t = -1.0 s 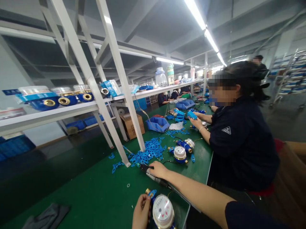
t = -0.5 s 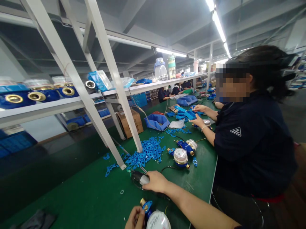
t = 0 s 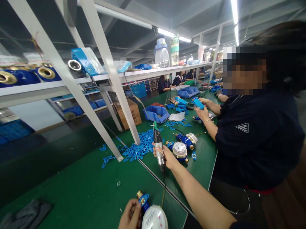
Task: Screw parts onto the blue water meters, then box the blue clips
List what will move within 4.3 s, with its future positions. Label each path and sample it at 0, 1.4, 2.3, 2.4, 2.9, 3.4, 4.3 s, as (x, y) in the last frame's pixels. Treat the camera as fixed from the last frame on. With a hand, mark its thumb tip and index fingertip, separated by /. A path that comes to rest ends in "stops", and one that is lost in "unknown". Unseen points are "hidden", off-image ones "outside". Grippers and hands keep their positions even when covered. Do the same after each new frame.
black and silver electric screwdriver: (159, 148) (159, 151) (152, 160) (151, 160) stops
right hand: (158, 147)/(155, 145) (155, 152)/(155, 148) (144, 168)/(142, 159) (143, 169)/(142, 161) (142, 171)/(139, 166) (145, 169)/(142, 165) (143, 167)/(142, 163)

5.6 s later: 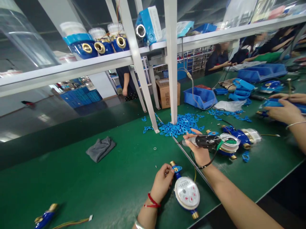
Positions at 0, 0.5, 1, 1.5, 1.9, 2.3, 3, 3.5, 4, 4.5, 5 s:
black and silver electric screwdriver: (198, 141) (200, 139) (201, 139) (201, 139) (201, 138) (196, 143) (214, 162) (210, 161) (209, 164) (210, 173) (206, 178)
left hand: (174, 169)/(173, 172) (174, 170)/(173, 172) (174, 170)/(173, 172) (175, 169)/(173, 172) (174, 168)/(173, 172) (165, 165)/(166, 164) (165, 169)/(167, 172) (165, 170)/(169, 173) (166, 168)/(170, 175) (165, 167)/(170, 174) (165, 167)/(171, 171)
right hand: (187, 142)/(188, 135) (189, 139)/(189, 137) (190, 138)/(189, 138) (190, 138)/(190, 136) (190, 138)/(190, 137) (184, 141)/(187, 133) (191, 163)/(198, 148) (191, 165)/(195, 150) (191, 170)/(194, 153) (193, 178)/(197, 158) (188, 182)/(192, 163)

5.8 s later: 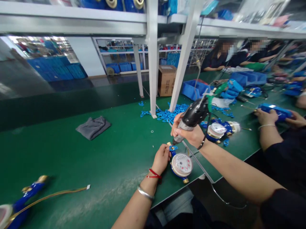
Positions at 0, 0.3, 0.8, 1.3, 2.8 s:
black and silver electric screwdriver: (189, 121) (185, 118) (184, 119) (185, 119) (182, 118)
right hand: (176, 132)/(176, 122) (173, 131)/(172, 123) (173, 132)/(172, 123) (174, 132)/(172, 123) (173, 132)/(169, 123)

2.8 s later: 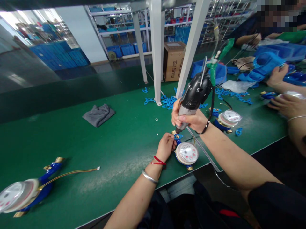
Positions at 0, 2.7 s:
black and silver electric screwdriver: (191, 103) (190, 126)
left hand: (174, 136)/(175, 139) (181, 137)/(176, 136)
right hand: (179, 120)/(174, 110) (186, 120)/(180, 125)

